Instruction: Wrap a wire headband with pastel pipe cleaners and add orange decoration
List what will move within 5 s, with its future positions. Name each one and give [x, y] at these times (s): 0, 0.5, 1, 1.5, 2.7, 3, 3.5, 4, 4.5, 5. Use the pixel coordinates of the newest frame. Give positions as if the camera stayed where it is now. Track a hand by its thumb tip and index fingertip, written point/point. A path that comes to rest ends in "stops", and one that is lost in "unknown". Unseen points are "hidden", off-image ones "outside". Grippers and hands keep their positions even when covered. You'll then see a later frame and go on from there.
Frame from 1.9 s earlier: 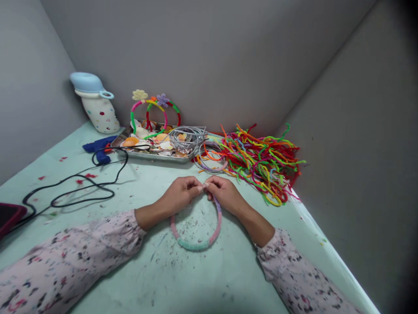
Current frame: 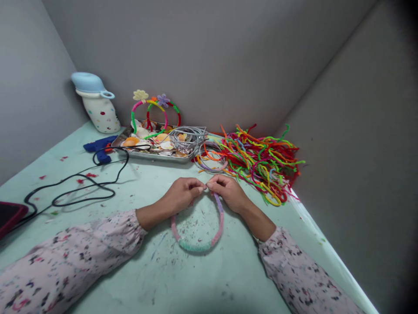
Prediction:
pastel pipe-cleaner-wrapped headband: [197, 220] [198, 220] [197, 221] [199, 218] [199, 216] [199, 213] [198, 211] [201, 205] stops
left hand: [205, 188]/[207, 192] [204, 187]/[205, 190] [203, 189]/[205, 192] [205, 185]/[205, 188] [208, 180]/[204, 184] [207, 179]/[204, 181] [207, 177]/[203, 181] [205, 174]/[205, 175] [205, 175]/[204, 176] [206, 176]/[204, 180]
right hand: [209, 185]/[209, 188] [208, 185]/[209, 188] [207, 186]/[208, 189] [209, 182]/[208, 183] [210, 180]/[210, 182] [210, 179]/[210, 181] [209, 178]/[208, 179] [218, 167]/[210, 173] [213, 173]/[209, 175] [208, 176]/[204, 179]

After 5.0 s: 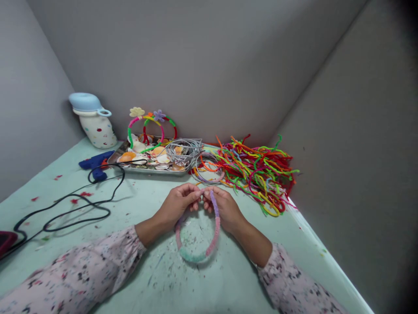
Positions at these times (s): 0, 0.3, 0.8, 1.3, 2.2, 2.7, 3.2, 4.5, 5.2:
pastel pipe-cleaner-wrapped headband: [198, 225] [199, 223] [200, 219] [202, 218] [201, 217] [194, 220] [193, 217] [181, 208] [179, 208]
yellow-handled scissors: hidden hidden hidden [260, 194] [272, 190] [254, 186] [278, 183] [206, 206] [206, 206]
pile of colorful pipe cleaners: [255, 171] [255, 171] [255, 171] [253, 170] [252, 171] [252, 169] [243, 174] [251, 173] [251, 173]
left hand: [202, 193]/[201, 196] [201, 191]/[199, 193] [199, 188]/[197, 191] [199, 189]/[196, 192] [199, 189]/[196, 191] [200, 189]/[199, 192] [196, 187]/[196, 189] stops
right hand: [205, 192]/[201, 195] [235, 187]/[233, 188] [264, 198]/[264, 197] [258, 190]/[267, 194] [260, 194]/[265, 196] [248, 195]/[238, 183] [263, 178]/[250, 167] [207, 205]/[202, 193] [206, 206]/[201, 194]

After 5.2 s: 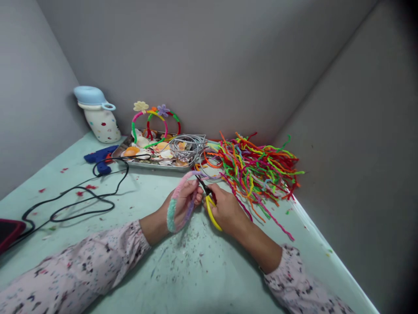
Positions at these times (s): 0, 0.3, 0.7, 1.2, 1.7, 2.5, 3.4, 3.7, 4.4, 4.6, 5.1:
pastel pipe-cleaner-wrapped headband: [183, 202] [184, 203] [186, 204] [189, 205] [190, 204] [214, 217] [204, 232] [196, 225] [187, 217] [209, 225] [215, 223]
yellow-handled scissors: [210, 201] [209, 202] [209, 203] [209, 204] [213, 204] [225, 192] stops
left hand: [200, 182]/[200, 187] [201, 182]/[200, 187] [201, 183]/[201, 187] [199, 185]/[201, 186] [199, 184]/[200, 184] [206, 186]/[206, 191] [210, 191]/[209, 201] [211, 193]/[211, 201] [212, 193]/[208, 206] [209, 191]/[209, 195] [209, 193]/[207, 198]
right hand: [210, 202]/[205, 190] [208, 201]/[205, 193] [208, 203]/[206, 194] [206, 203]/[206, 198] [210, 201]/[211, 198] [221, 192]/[214, 188] [212, 190]/[209, 192] [213, 192]/[209, 190] [214, 190]/[211, 190] [216, 185]/[213, 187] [211, 189]/[211, 198]

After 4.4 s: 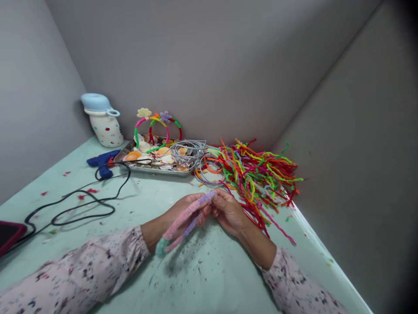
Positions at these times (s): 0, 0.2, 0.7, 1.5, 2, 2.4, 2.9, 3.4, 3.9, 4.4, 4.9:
pastel pipe-cleaner-wrapped headband: [186, 223] [208, 231] [214, 230] [209, 239] [219, 212] [217, 201] [206, 208] [209, 204] [206, 205] [212, 198] [204, 205]
left hand: [212, 200]/[208, 212] [209, 197]/[209, 201] [209, 199]/[207, 203] [211, 202]/[209, 207] [201, 188]/[209, 192] [200, 190]/[202, 187] [196, 187]/[200, 188] [197, 186]/[201, 187] [194, 184]/[198, 181] [196, 184]/[199, 186] [192, 181]/[193, 189]
right hand: [213, 196]/[211, 196] [216, 191]/[213, 192] [210, 195]/[211, 203] [211, 196]/[210, 201] [230, 182]/[230, 185] [238, 182]/[236, 183] [241, 180]/[226, 187] [225, 186]/[220, 182] [225, 186]/[220, 184] [230, 185]/[227, 182] [222, 189]/[222, 190]

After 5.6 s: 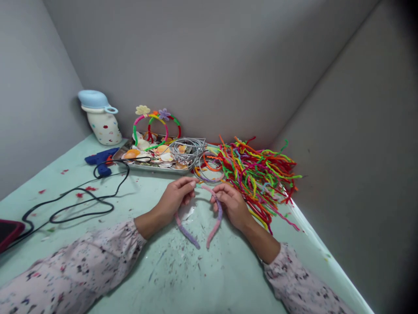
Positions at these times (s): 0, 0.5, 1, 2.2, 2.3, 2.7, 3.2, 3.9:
pastel pipe-cleaner-wrapped headband: [199, 214] [198, 221] [198, 222] [197, 222] [197, 222] [200, 219] [193, 225] [194, 224]
left hand: [197, 183]/[199, 183] [200, 190]/[198, 192] [200, 192]/[201, 192] [199, 192]/[202, 193] [199, 192]/[202, 193] [193, 185]/[200, 186] [206, 199]/[205, 199] [204, 199]/[203, 201]
right hand: [218, 194]/[215, 192] [216, 198]/[213, 194] [215, 202]/[209, 197] [216, 204]/[210, 199] [215, 204]/[210, 199] [214, 199]/[215, 200] [208, 202]/[207, 205] [208, 203]/[207, 206]

